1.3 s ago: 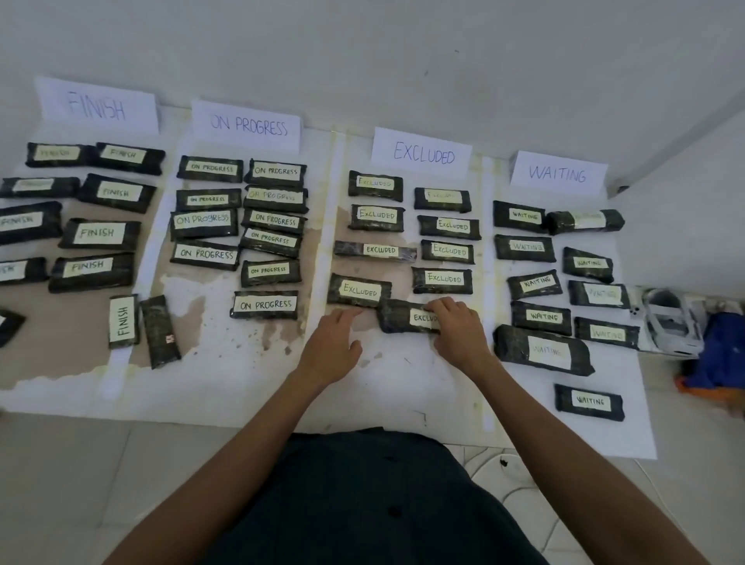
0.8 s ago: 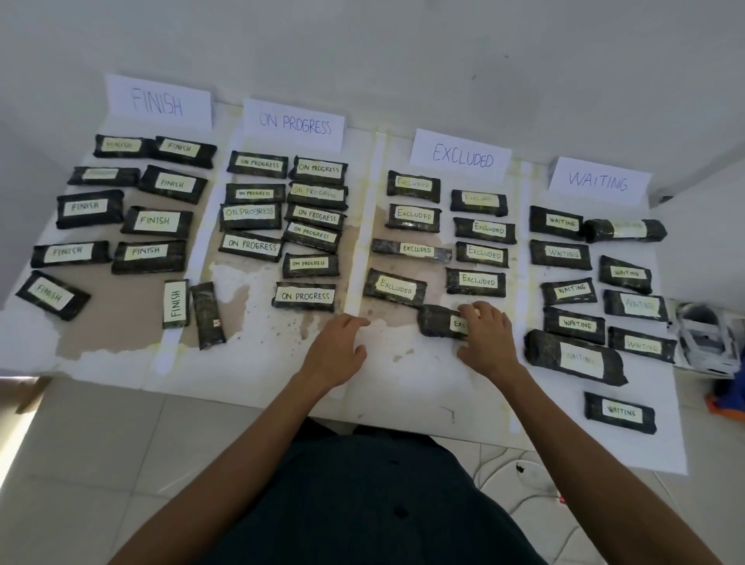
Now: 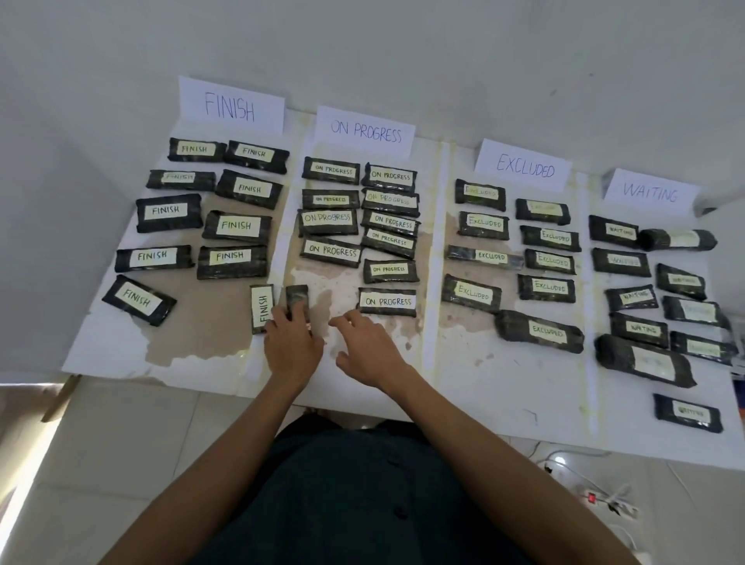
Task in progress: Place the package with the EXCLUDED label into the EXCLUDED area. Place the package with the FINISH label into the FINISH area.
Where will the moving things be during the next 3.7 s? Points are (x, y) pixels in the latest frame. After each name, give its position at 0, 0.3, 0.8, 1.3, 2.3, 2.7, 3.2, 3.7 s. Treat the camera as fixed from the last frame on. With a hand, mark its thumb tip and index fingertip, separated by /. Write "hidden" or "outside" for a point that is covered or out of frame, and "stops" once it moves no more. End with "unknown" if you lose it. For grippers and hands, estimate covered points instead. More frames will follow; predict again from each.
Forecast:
small black package labeled EXCLUDED: (298, 310) (323, 321) (338, 333) (357, 327) (482, 354) stops
small black package labeled FINISH: (262, 308) (262, 308) (262, 308) (262, 308) (262, 308) (262, 308) (263, 307) (221, 304)
left hand: (314, 340)/(297, 313) (306, 333)/(312, 313) (330, 352)/(331, 328) (351, 353)/(357, 329) (427, 365)/(436, 341) (368, 341)/(373, 319) (274, 312)/(255, 291) (215, 310)/(232, 289)
right hand: (344, 350)/(333, 318) (344, 346)/(341, 317) (349, 326)/(372, 301) (348, 345)/(357, 317) (497, 372)/(485, 347) (405, 342)/(399, 317) (318, 319)/(311, 301) (276, 326)/(278, 288)

